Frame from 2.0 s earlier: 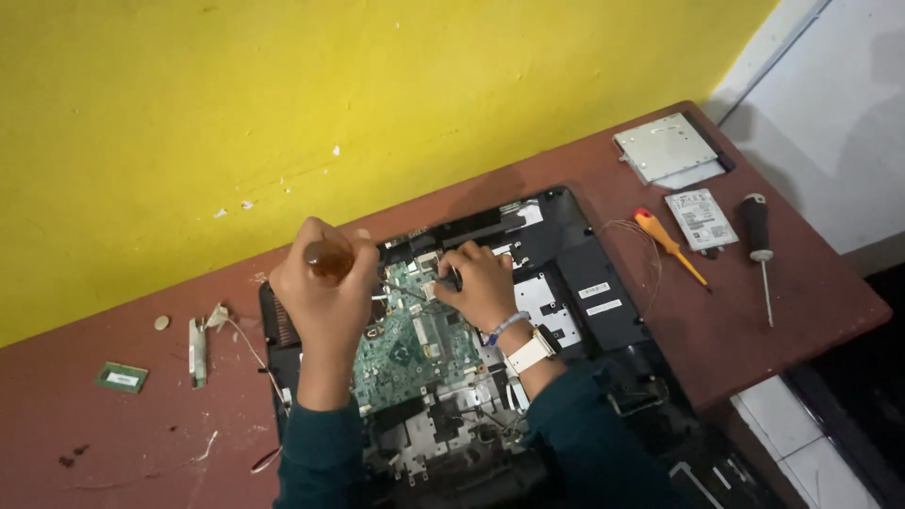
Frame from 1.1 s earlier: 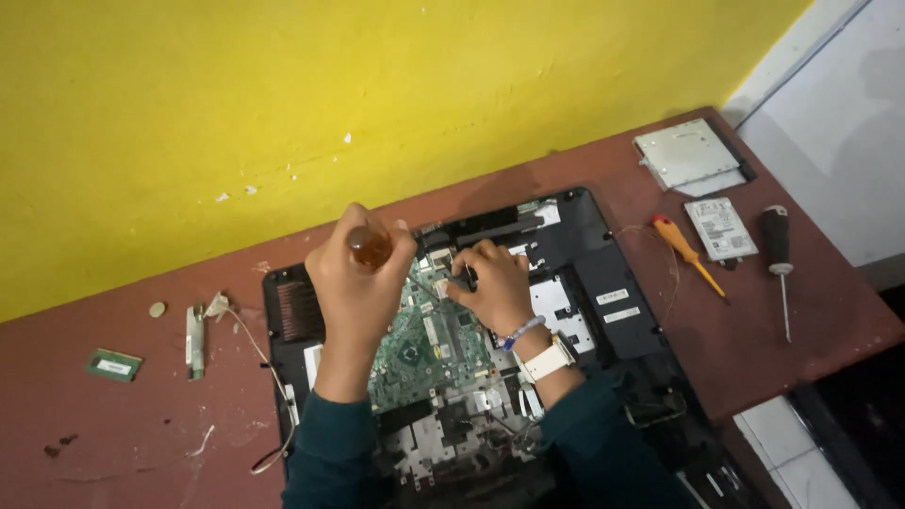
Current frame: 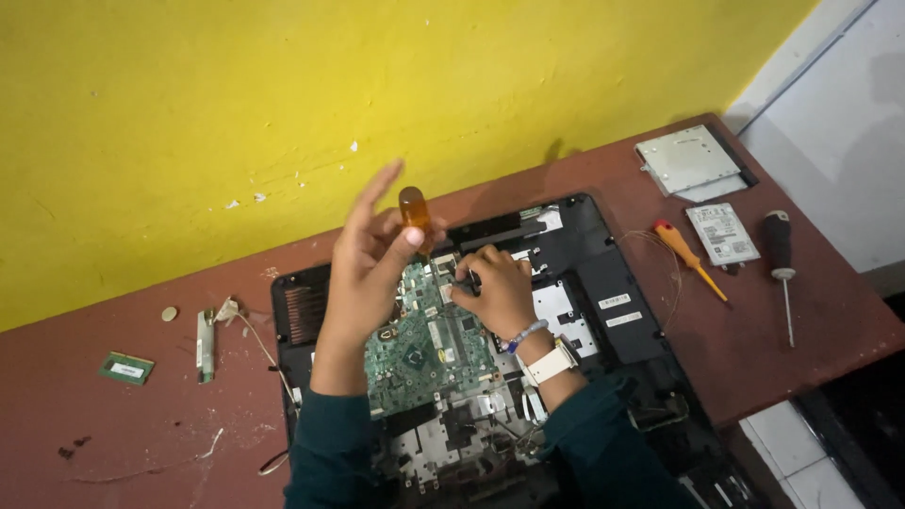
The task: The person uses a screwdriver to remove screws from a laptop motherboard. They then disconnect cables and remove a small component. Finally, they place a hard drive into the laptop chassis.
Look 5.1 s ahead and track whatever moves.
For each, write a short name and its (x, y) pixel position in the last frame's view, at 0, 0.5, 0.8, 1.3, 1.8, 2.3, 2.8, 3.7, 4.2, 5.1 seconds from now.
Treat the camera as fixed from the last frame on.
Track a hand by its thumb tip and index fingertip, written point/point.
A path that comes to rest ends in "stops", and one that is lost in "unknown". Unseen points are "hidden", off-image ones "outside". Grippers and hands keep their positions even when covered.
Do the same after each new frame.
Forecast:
amber-handled long screwdriver: (420, 230) (426, 234) (402, 225) (427, 228) (418, 234) (412, 234) (414, 236) (414, 225) (399, 227) (404, 243)
left hand: (419, 236)/(403, 182) (413, 233)/(416, 207) (384, 231)/(392, 203) (425, 235)/(418, 213) (403, 225)/(416, 210) (392, 224)/(408, 216) (388, 221)/(414, 209) (416, 230)/(418, 213) (403, 228)/(391, 220) (374, 218)/(416, 208)
right hand: (447, 294)/(464, 283) (446, 294)/(463, 284) (448, 294)/(462, 282) (449, 294)/(465, 284) (445, 293)/(461, 284) (447, 294)/(460, 284) (446, 294)/(461, 285) (446, 293)/(461, 286) (447, 296)/(460, 285) (424, 293)/(417, 292)

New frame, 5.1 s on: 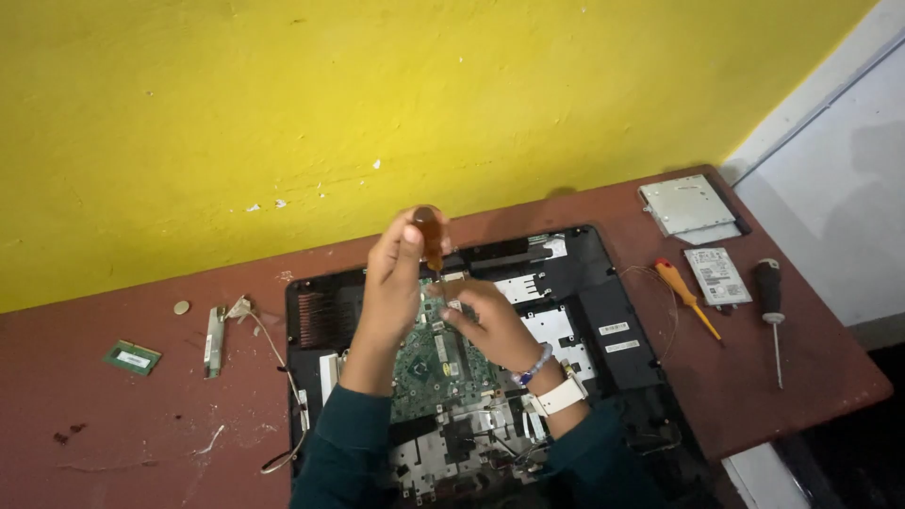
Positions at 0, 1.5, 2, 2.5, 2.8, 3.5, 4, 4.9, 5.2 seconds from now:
amber-handled long screwdriver: (433, 252) (556, 164) (714, 314) (719, 327) stops
left hand: (412, 224)/(448, 219) outside unknown
right hand: (440, 303)/(433, 301) (568, 258)/(550, 274) (715, 368)/(730, 360) (515, 345)/(508, 324) (459, 348)/(454, 329) (465, 339)/(471, 342) stops

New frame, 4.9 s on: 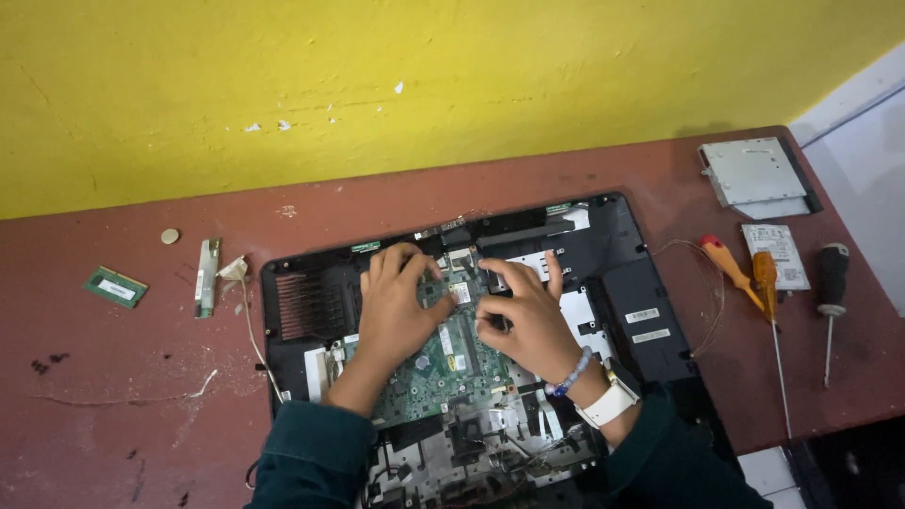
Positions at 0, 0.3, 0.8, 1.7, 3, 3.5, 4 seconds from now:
left hand: (452, 299)/(436, 284) (452, 298)/(438, 283) (453, 300)/(437, 271) (415, 244)/(415, 237) (430, 289)/(428, 288) (435, 297)/(437, 295) (430, 289)/(431, 283)
right hand: (480, 324)/(487, 329) (479, 322)/(488, 328) (477, 315)/(487, 307) (479, 317)/(490, 311) (477, 317)/(483, 305) (479, 315)/(474, 288) (476, 318)/(471, 286)

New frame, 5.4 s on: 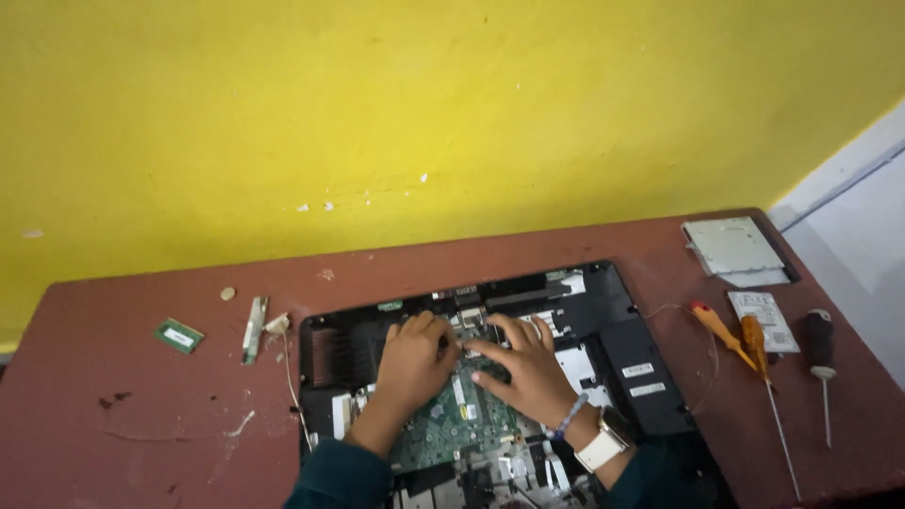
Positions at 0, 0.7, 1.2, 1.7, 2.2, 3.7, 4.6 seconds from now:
right hand: (472, 374)/(464, 345) (485, 361)/(472, 335) (481, 364)/(470, 343) (487, 363)/(465, 347) (487, 355)/(468, 347) (495, 359)/(465, 342) (498, 363)/(469, 351)

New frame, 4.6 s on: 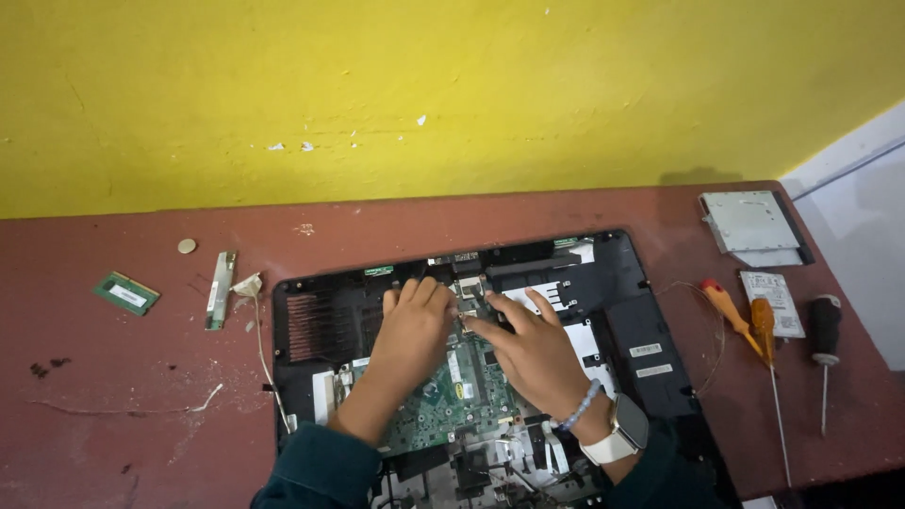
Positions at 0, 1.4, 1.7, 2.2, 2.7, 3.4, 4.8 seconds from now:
left hand: (452, 313)/(450, 316) (455, 319)/(449, 318) (455, 320)/(452, 316) (452, 315)/(451, 311) (453, 316)/(449, 313) (456, 314)/(449, 310) outside/(273, 488)
right hand: (500, 337)/(468, 323) (502, 334)/(467, 319) (505, 321)/(480, 301) (495, 324)/(475, 304) (487, 331)/(477, 293) (488, 331)/(476, 293) (485, 333)/(493, 333)

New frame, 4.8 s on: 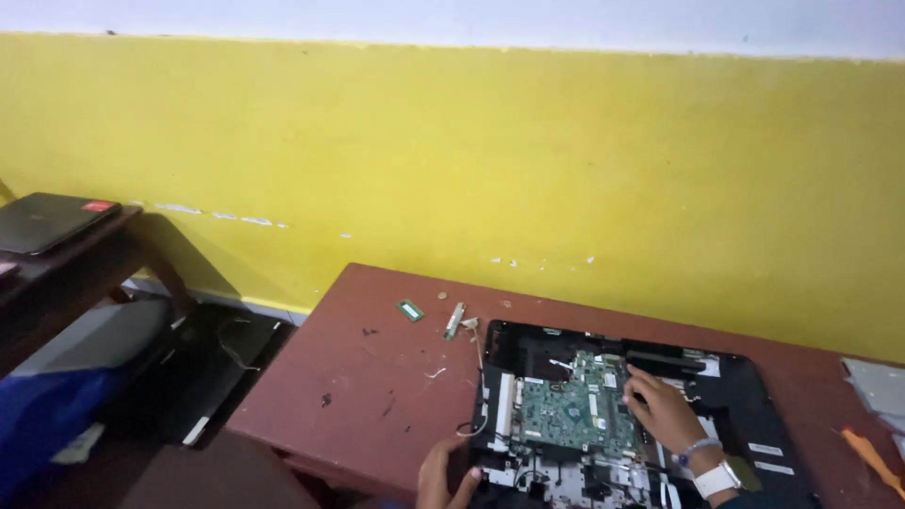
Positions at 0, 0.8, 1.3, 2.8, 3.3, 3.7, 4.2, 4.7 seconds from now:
open black laptop chassis with motherboard: (625, 441) (627, 444) (612, 456) (630, 456) (636, 435) stops
silver coin cell battery: (441, 296) (441, 296) (441, 296) (441, 296) (445, 292) (448, 288) (554, 379) (556, 383)
left hand: (476, 473)/(464, 438) (478, 463)/(473, 429) (480, 402)/(470, 397) (446, 425)/(453, 410) (437, 287)/(438, 290) (458, 291)/(455, 295) (556, 376)/(555, 382) (558, 381)/(551, 382)
right hand: (623, 398)/(628, 403) outside/(827, 507) outside (866, 472)/(899, 440) (847, 448)/(890, 436) (839, 455)/(892, 445) stops

